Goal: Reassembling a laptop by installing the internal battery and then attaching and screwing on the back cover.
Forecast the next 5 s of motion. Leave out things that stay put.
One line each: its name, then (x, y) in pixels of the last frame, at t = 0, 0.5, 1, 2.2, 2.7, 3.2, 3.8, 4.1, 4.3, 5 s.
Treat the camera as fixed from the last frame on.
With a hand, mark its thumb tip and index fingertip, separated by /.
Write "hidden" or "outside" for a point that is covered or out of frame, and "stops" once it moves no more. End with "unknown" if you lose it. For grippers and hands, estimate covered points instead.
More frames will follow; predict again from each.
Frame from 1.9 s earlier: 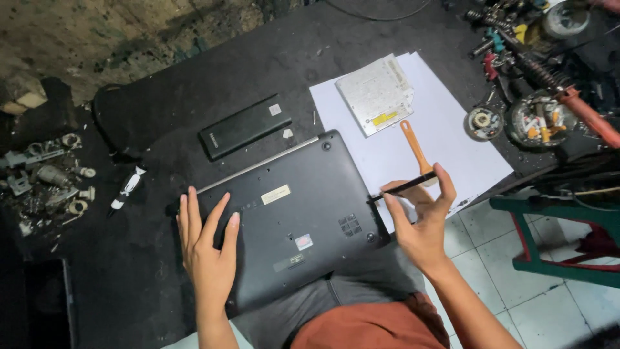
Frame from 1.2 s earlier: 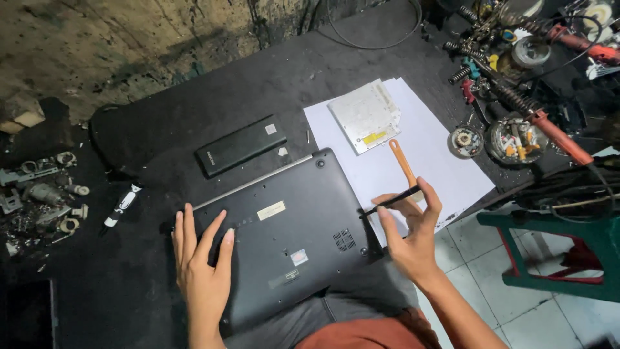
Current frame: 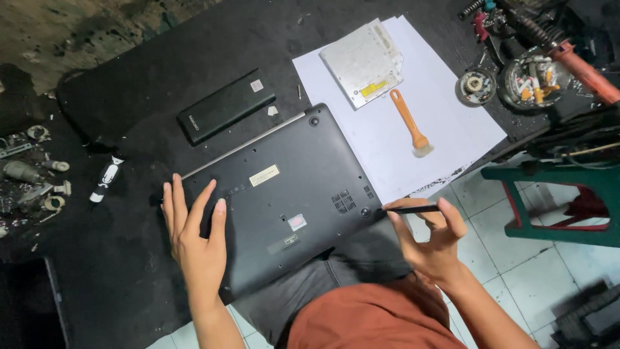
black precision screwdriver: (412, 209) (404, 213) (406, 218) (343, 245) (330, 217) (279, 226) (278, 223) (274, 205) (246, 121) (236, 145)
left hand: (222, 205)/(215, 184) (221, 204)/(215, 184) (219, 203)/(214, 184) (215, 205)/(210, 184) (217, 204)/(209, 184) (214, 203)/(207, 184) (213, 204)/(206, 185) (223, 205)/(209, 184) (223, 206)/(207, 183) (233, 247)/(186, 190)
right hand: (391, 217)/(436, 203) (384, 223)/(420, 213) (387, 223)/(430, 219) (337, 243)/(351, 248) (319, 224)/(351, 202) (280, 230)/(271, 228) (280, 230)/(272, 226) (268, 208)/(255, 194) (249, 137)/(253, 88) (244, 154)/(228, 133)

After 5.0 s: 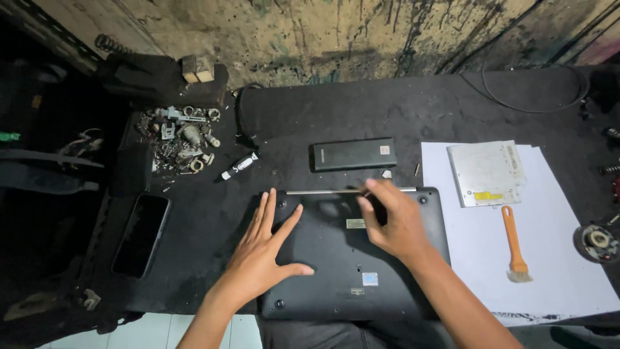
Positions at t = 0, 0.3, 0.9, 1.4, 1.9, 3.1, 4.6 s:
black precision screwdriver: (365, 192) (367, 190) (344, 177) (300, 192) (293, 196) (306, 188) (274, 171)
left hand: (312, 270)/(300, 206) (312, 270)/(302, 205) (313, 269)/(304, 209) (313, 270)/(303, 214) (315, 269)/(304, 211) (314, 271)/(305, 210) (273, 276)/(292, 217)
right hand: (364, 201)/(368, 181) (359, 200)/(368, 180) (333, 190)/(354, 155) (299, 199)/(296, 175) (299, 202)/(291, 184) (302, 200)/(308, 172) (272, 193)/(274, 150)

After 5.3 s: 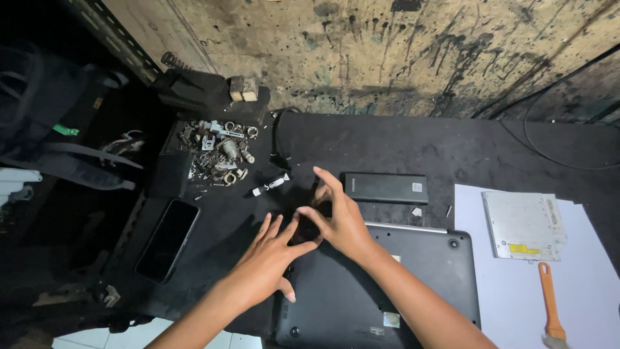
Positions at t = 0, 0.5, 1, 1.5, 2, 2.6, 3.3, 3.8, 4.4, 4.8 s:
black precision screwdriver: (313, 192) (312, 190) (309, 194) (330, 199) (291, 258) (294, 254) (291, 260) (296, 320) (280, 339) outside
left hand: (291, 301)/(318, 242) (289, 302)/(319, 240) (290, 301)/(318, 240) (283, 320)/(312, 237) (279, 316)/(308, 228) (281, 318)/(302, 237) (282, 318)/(305, 233) (282, 311)/(310, 229) stops
right hand: (305, 210)/(319, 167) (304, 209)/(318, 166) (301, 214)/(315, 169) (315, 217)/(351, 176) (289, 273)/(300, 237) (289, 270)/(300, 231) (288, 272)/(293, 236) (288, 334)/(310, 293) (283, 342)/(279, 336) outside/(273, 340)

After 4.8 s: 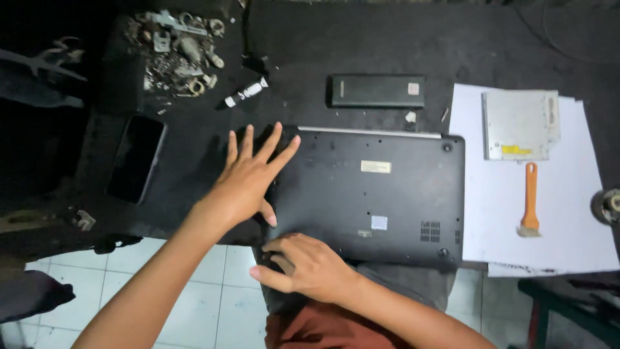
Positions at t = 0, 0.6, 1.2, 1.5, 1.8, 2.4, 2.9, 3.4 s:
black precision screwdriver: (265, 262) (293, 266) (358, 259) (347, 266) (365, 262) (580, 128) (581, 112) (594, 174)
silver optical drive with yellow label: (520, 124) (520, 124) (520, 124) (520, 124) (520, 124) (520, 124) (522, 118) (529, 156)
left hand: (270, 224)/(297, 139) (271, 226)/(298, 139) (270, 227)/(298, 140) (269, 226)/(298, 139) (269, 227)/(298, 140) (269, 227)/(298, 139) (270, 224)/(297, 138) (327, 199)/(320, 124)
right hand: (252, 275)/(265, 250) (287, 268)/(276, 264) (347, 261)/(367, 262) (350, 267)/(349, 259) (364, 268)/(382, 257) (548, 137)/(558, 145) (518, 136)/(578, 127) (550, 158)/(579, 149)

